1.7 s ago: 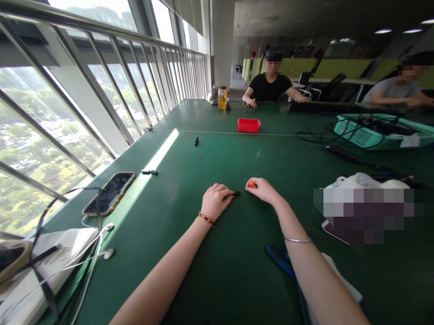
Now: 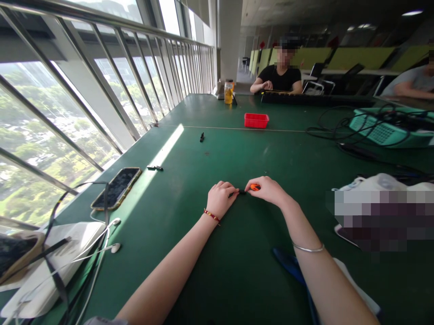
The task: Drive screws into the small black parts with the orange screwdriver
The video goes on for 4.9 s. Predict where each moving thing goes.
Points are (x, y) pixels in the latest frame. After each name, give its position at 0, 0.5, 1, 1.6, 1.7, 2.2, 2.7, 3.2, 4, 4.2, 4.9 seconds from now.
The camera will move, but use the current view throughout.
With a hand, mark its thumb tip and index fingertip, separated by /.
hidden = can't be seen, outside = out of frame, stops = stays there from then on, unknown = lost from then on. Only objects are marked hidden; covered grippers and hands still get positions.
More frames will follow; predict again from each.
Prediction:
orange and black screwdriver: (256, 188) (261, 190) (259, 194) (260, 195) (261, 195) (274, 180) (272, 174) (262, 176) (262, 174) (264, 174) (261, 177)
right hand: (250, 192)/(247, 193) (255, 196)/(246, 190) (257, 201)/(245, 192) (252, 205)/(245, 192) (252, 203)/(244, 192) (264, 174)/(258, 172) (268, 160)/(273, 170) (258, 163)/(261, 171) (264, 165)/(263, 165) (263, 160)/(265, 168) (260, 165)/(261, 165)

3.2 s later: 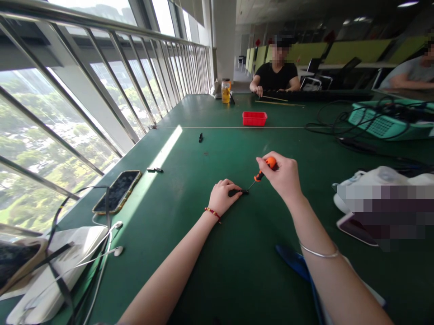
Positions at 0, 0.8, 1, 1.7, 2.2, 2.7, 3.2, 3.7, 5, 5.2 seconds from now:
orange and black screwdriver: (262, 173) (262, 171) (264, 171) (261, 175) (259, 177) (255, 177) (260, 171) (260, 169) (273, 179) (273, 177)
right hand: (258, 161)/(261, 168) (264, 163)/(262, 163) (262, 158)/(264, 166) (260, 163)/(261, 163) (257, 168)/(261, 163) (251, 160)/(256, 166) (257, 153)/(261, 164) (260, 154)/(262, 156) (259, 181)/(265, 179) (260, 180)/(268, 177)

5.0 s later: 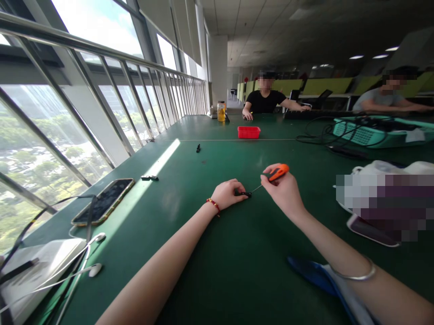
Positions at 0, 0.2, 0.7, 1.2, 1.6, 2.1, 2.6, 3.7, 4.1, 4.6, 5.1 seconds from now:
orange and black screwdriver: (274, 176) (274, 174) (260, 169) (263, 165) (262, 167) (261, 167) (265, 172) (263, 173) stops
right hand: (260, 179)/(266, 177) (261, 178)/(269, 175) (249, 162)/(256, 168) (259, 155)/(264, 161) (258, 157)/(263, 163) (260, 158)/(263, 159) (264, 154)/(264, 163) (260, 159)/(264, 163) (260, 161)/(262, 159) (260, 155)/(266, 163) (261, 161)/(263, 159)

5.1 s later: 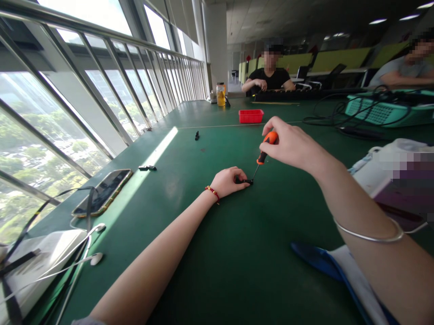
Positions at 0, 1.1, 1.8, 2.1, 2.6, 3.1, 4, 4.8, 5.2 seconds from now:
orange and black screwdriver: (263, 155) (262, 156) (265, 157) (262, 155) (263, 156) (265, 157) (260, 156) (254, 158) (253, 158)
right hand: (262, 145)/(265, 142) (260, 141)/(264, 148) (260, 140)/(265, 148) (260, 138)/(264, 146) (260, 143)/(260, 142) (261, 140)/(265, 146) (258, 145)/(262, 145) (251, 145)/(257, 152) (248, 146)/(254, 143)

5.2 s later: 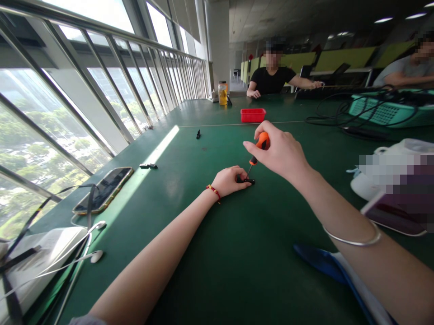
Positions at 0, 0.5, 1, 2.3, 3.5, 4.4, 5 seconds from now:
orange and black screwdriver: (256, 157) (256, 155) (254, 157) (252, 158) (261, 167) (255, 173) (255, 174)
right hand: (250, 145)/(256, 142) (252, 148)/(256, 138) (248, 145)/(255, 148) (248, 150)/(254, 137) (262, 179)/(257, 180) (250, 186)/(252, 184) (250, 187)/(254, 185)

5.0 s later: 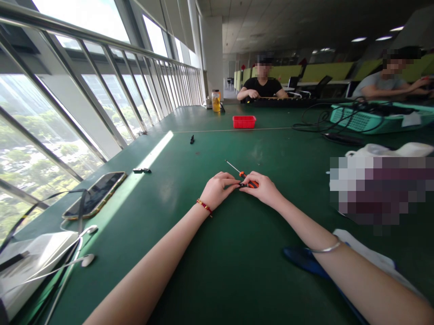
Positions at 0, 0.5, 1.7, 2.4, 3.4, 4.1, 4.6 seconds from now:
orange and black screwdriver: (245, 177) (245, 176) (248, 173) (247, 175) (278, 166) stops
small black part: (242, 184) (242, 184) (245, 183) (241, 184) (214, 179) (157, 187) (158, 186)
left hand: (238, 185)/(241, 184) (239, 185)/(241, 184) (236, 185)/(240, 182) (239, 186)/(240, 183) (213, 185)/(213, 185) (152, 184)/(149, 186) (157, 187)/(153, 187)
right hand: (241, 189)/(244, 187) (241, 188)/(245, 187) (243, 186)/(246, 185) (243, 186)/(241, 185) (271, 171)/(268, 166) stops

